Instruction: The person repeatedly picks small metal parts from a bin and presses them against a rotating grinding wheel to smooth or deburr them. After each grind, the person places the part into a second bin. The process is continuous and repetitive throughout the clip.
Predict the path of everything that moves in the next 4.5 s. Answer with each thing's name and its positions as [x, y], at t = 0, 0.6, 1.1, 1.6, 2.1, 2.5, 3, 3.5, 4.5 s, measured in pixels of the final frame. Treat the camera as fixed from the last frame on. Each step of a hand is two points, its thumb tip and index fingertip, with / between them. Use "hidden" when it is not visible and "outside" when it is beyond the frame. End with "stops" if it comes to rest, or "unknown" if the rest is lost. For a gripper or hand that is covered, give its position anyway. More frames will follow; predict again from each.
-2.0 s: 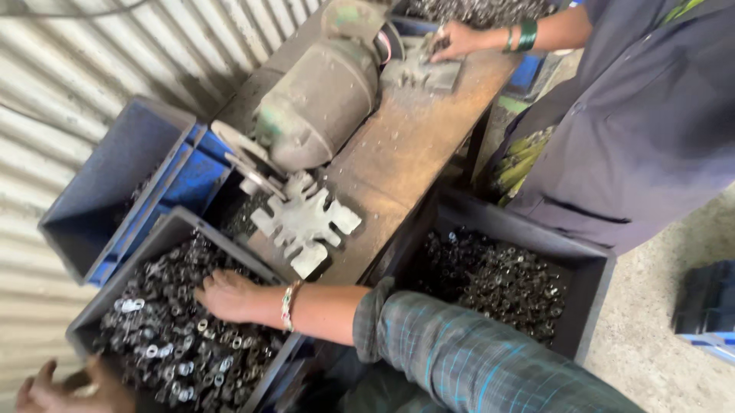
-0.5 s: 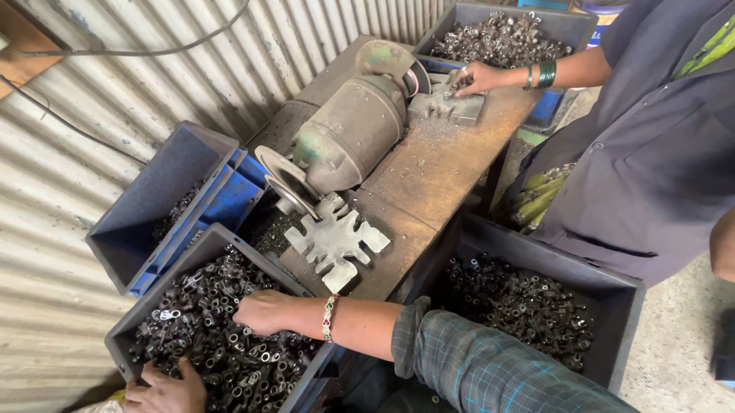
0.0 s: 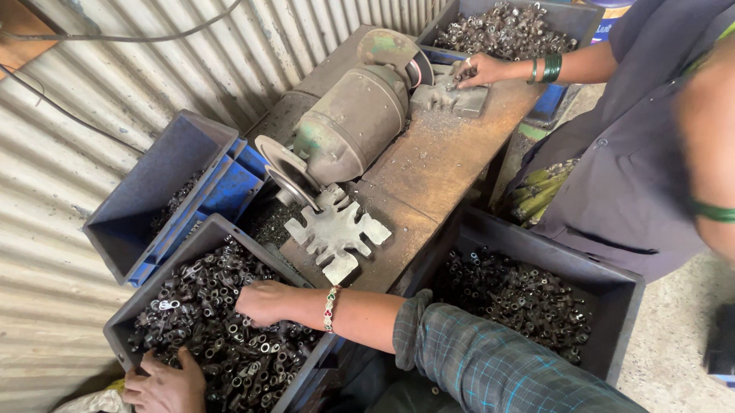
small dark metal rocker part: hidden [233, 318] [321, 232] [310, 214] [308, 212] [309, 209] [310, 235] [310, 200] [304, 256]
left hand: [185, 346]/[153, 358] [176, 359]/[137, 371] [164, 363]/[124, 372] [161, 362]/[122, 370] [166, 356]/[130, 365] [170, 351]/[138, 358] [170, 349]/[137, 357] [169, 347]/[136, 355] [164, 356]/[135, 364]
right hand: [258, 322]/[256, 313] [235, 331]/[231, 310] [321, 241]/[327, 225] [310, 223]/[322, 212] [309, 220]/[313, 207] [310, 218]/[317, 203] [314, 234]/[311, 236] [311, 212]/[320, 200] [309, 256]/[303, 261]

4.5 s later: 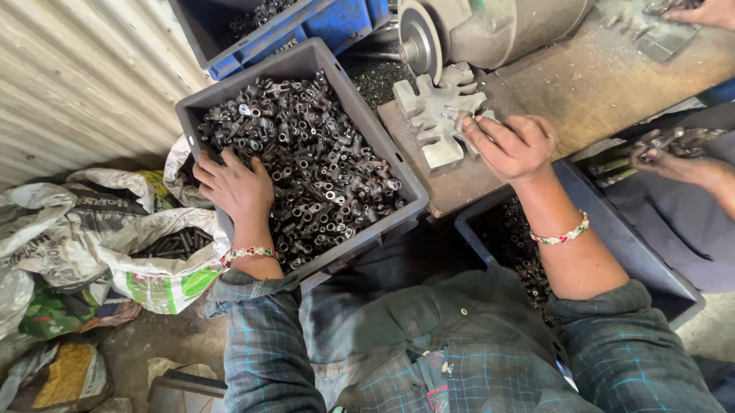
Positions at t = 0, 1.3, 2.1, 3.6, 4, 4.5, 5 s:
small dark metal rocker part: hidden hidden hidden [437, 122] [458, 104] [450, 78] [459, 70]
right hand: [469, 124]/[466, 125] [333, 37]/[350, 27] [350, 141]/[347, 122] [453, 127]/[455, 127] [451, 114]/[466, 100] [443, 87]/[463, 82] [446, 86]/[461, 75]

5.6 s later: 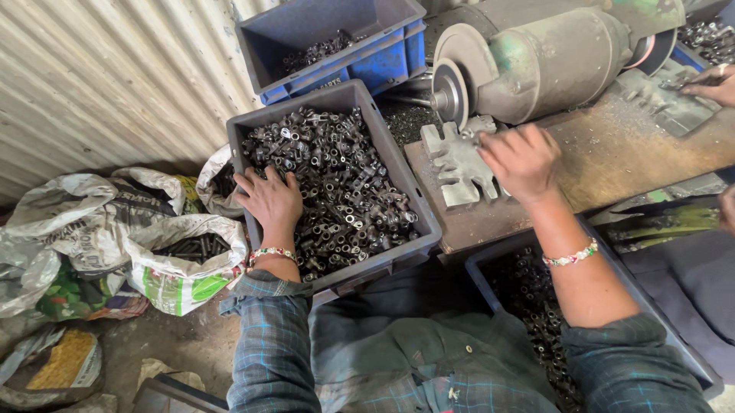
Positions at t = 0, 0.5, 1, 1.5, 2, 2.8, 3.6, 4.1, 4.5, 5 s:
small dark metal rocker part: [474, 138] [472, 125] [486, 170] [479, 170] [469, 137] [438, 175] hidden hidden hidden hidden
small dark metal rocker part: hidden hidden hidden hidden hidden hidden hidden [398, 175] [489, 146] [480, 148]
right hand: [483, 148]/[487, 139] [467, 136]/[481, 128] [496, 172]/[493, 172] [499, 176]/[491, 179] [462, 147]/[478, 139] [421, 187]/[436, 178] [360, 165]/[355, 156] [389, 181]/[393, 172] [477, 142]/[495, 144] [471, 156]/[480, 144]

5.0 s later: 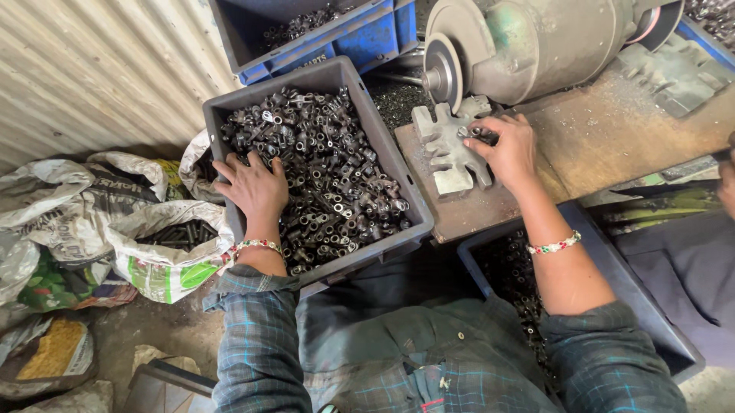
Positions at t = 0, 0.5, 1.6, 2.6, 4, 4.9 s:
small dark metal rocker part: [475, 133] [465, 108] [471, 134] [462, 126] hidden hidden
small dark metal rocker part: hidden hidden hidden hidden [283, 149] [462, 141]
left hand: [277, 160]/[254, 156] [275, 157]/[252, 156] [275, 165]/[250, 162] [272, 166]/[248, 163] [290, 149]/[286, 143] [308, 175]/[310, 168]
right hand: [466, 142]/[475, 129] [456, 117]/[472, 110] [475, 139]/[475, 139] [453, 129]/[470, 127] [323, 90]/[323, 56] [453, 150]/[470, 142]

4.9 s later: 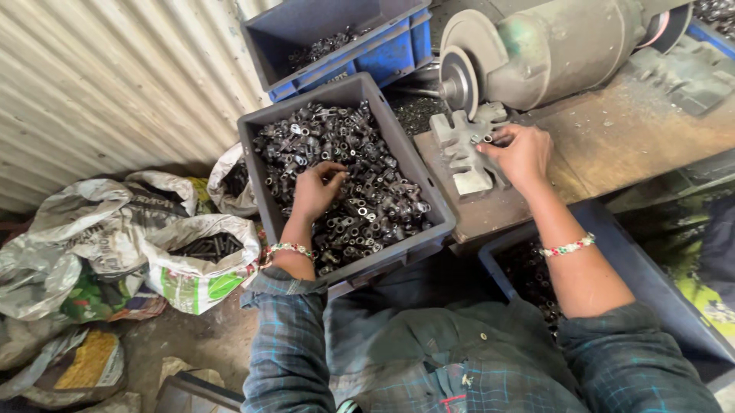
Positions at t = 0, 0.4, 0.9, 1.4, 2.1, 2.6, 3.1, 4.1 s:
small dark metal rocker part: [487, 139] [483, 116] [482, 113] [470, 120] [498, 166] [488, 144] [489, 111] hidden
left hand: [342, 176]/[342, 170] [342, 171]/[343, 167] [334, 174]/[336, 170] [331, 175]/[334, 171] [340, 175]/[342, 171] [341, 174]/[343, 169] [340, 173]/[342, 169] [313, 174]/[287, 162]
right hand: [479, 147]/[495, 139] [475, 122]/[491, 117] [470, 122]/[486, 113] [454, 124]/[476, 129] [511, 169]/[511, 176] [475, 147]/[489, 139] [476, 119]/[493, 113] [376, 44]/[390, 20]

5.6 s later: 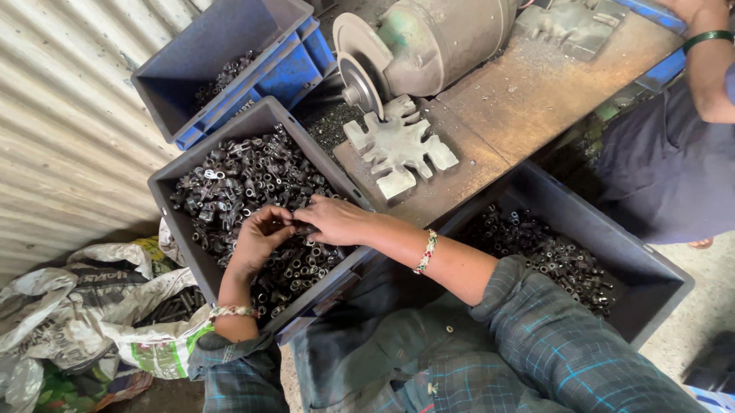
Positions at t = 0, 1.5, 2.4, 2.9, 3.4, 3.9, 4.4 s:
small dark metal rocker part: [299, 226] [291, 228] [296, 225] [303, 228] [301, 227] [401, 137] [390, 119]
left hand: [291, 228]/[288, 218] [284, 226]/[287, 216] [286, 230]/[287, 223] [288, 233]/[290, 226] [287, 234]/[290, 219] [288, 220]/[289, 203] [289, 218]/[290, 202]
right hand: [314, 240]/[298, 219] [301, 236]/[290, 223] [301, 236]/[295, 218] [307, 243]/[296, 223] [301, 235]/[291, 220] [393, 148]/[403, 130] [385, 130]/[401, 122]

